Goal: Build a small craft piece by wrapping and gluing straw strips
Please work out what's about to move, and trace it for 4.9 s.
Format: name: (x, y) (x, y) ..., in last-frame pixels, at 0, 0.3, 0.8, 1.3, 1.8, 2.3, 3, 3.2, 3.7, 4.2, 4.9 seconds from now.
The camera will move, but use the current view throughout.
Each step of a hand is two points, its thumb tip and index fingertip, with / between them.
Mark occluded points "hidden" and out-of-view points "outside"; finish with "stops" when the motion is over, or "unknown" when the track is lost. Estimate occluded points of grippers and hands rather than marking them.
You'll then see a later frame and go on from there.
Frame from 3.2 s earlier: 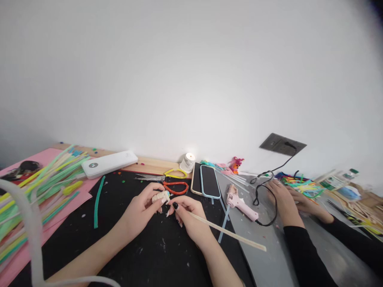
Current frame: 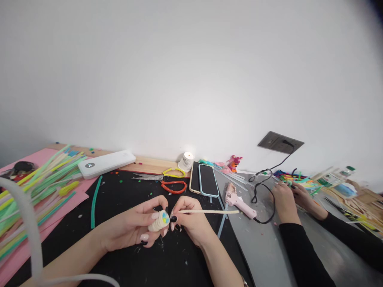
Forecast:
cream pipe-cleaner coil craft piece: (160, 221) (160, 226) (162, 228) (165, 226) (165, 218) (160, 206) (160, 199) stops
left hand: (162, 214)/(163, 213) (162, 218)/(163, 216) (163, 222)/(161, 222) (170, 225)/(168, 224) (170, 218)/(171, 211) (168, 206)/(168, 204) (164, 196)/(166, 193) (162, 196)/(165, 191) (162, 196)/(164, 191) (164, 195)/(164, 191) (161, 193)/(165, 190)
right hand: (169, 217)/(174, 216) (169, 222)/(175, 216) (169, 221)/(173, 217) (177, 199)/(174, 207) (180, 200)/(174, 203) (176, 204)/(168, 207) (172, 207)/(166, 209) stops

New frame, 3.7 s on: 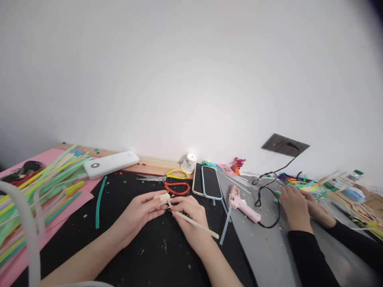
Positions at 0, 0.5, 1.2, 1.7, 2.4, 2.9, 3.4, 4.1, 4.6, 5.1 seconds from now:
cream pipe-cleaner coil craft piece: (163, 199) (163, 199) (163, 200) (163, 198) (167, 198) (169, 202) (169, 202) (168, 201) (171, 217) (170, 225)
left hand: (166, 197)/(168, 192) (167, 197)/(168, 193) (164, 194)/(169, 192) (163, 196)/(167, 189) (166, 196)/(170, 191) (169, 200)/(177, 195) (168, 198)/(175, 196) (167, 197)/(172, 198) (174, 207)/(176, 213) (173, 219)/(169, 220)
right hand: (174, 211)/(169, 213) (175, 210)/(170, 212) (173, 211)/(168, 213) (175, 211)/(169, 212) (183, 199)/(180, 202) (184, 197)/(184, 203) (182, 198)/(182, 204) (181, 199)/(181, 205) (180, 202)/(179, 206) (179, 207)/(172, 209)

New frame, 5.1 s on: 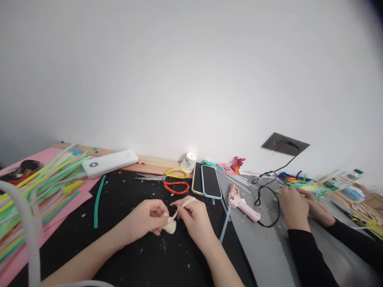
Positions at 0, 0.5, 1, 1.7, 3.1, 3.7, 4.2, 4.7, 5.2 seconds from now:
cream pipe-cleaner coil craft piece: (169, 225) (165, 208) (162, 196) (161, 194) (165, 222) (169, 226) (168, 215) (166, 208) (165, 206)
left hand: (172, 219)/(168, 219) (168, 202)/(162, 206) (161, 192)/(158, 196) (159, 192)/(158, 194) (167, 210)/(166, 211) (172, 218)/(168, 218) (170, 208)/(164, 211) (169, 203)/(163, 207) (166, 198)/(170, 198)
right hand: (178, 206)/(171, 208) (176, 209)/(176, 214) (172, 213)/(165, 214) (169, 212)/(166, 209) (173, 211)/(168, 218) (176, 208)/(173, 208) (176, 209)/(174, 214) (171, 211)/(171, 220) (173, 208)/(170, 214)

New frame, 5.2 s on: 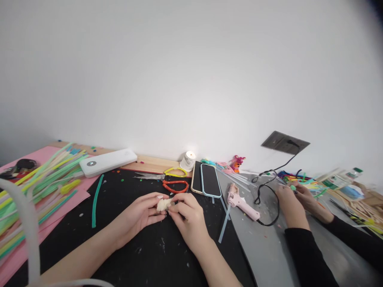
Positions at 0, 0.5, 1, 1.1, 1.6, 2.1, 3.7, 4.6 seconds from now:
pink hot glue gun: (241, 203) (241, 203) (241, 203) (241, 203) (241, 203) (241, 203) (208, 201) (196, 206)
left hand: (165, 197)/(169, 197) (167, 199)/(169, 198) (168, 199)/(164, 201) (167, 197)/(162, 201) (172, 204)/(167, 205) (169, 214)/(172, 205) (164, 203)/(166, 194) (164, 205)/(169, 195)
right hand: (172, 207)/(169, 213) (170, 209)/(165, 210) (173, 208)/(170, 209) (176, 206)/(173, 204) (179, 204)/(173, 207) (182, 202)/(178, 205) (205, 210)/(194, 197) (192, 215)/(183, 209)

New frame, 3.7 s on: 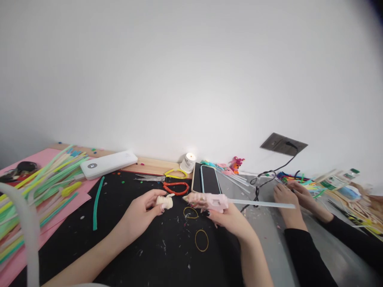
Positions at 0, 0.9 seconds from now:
pink hot glue gun: (209, 203) (197, 208)
right hand: (206, 212)/(195, 199) (193, 216)/(184, 211)

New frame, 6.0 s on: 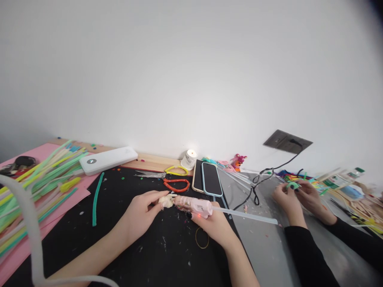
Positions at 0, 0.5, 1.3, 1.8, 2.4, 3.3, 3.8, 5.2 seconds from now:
pink hot glue gun: (196, 206) (193, 208) (189, 214) (243, 209) (240, 201) (243, 204) stops
left hand: (165, 202)/(171, 193) (164, 200)/(167, 191) (165, 195)/(164, 191) (164, 193)/(163, 187) (167, 201)/(170, 190) (171, 204)/(175, 199) (169, 205)/(173, 202) (169, 198)/(170, 200)
right hand: (193, 215)/(184, 207) (191, 217)/(188, 218) (189, 221)/(196, 225) (239, 213)/(236, 208) (246, 209)/(242, 198) (183, 200)/(176, 203) (180, 205)/(174, 209) (175, 205)/(170, 208)

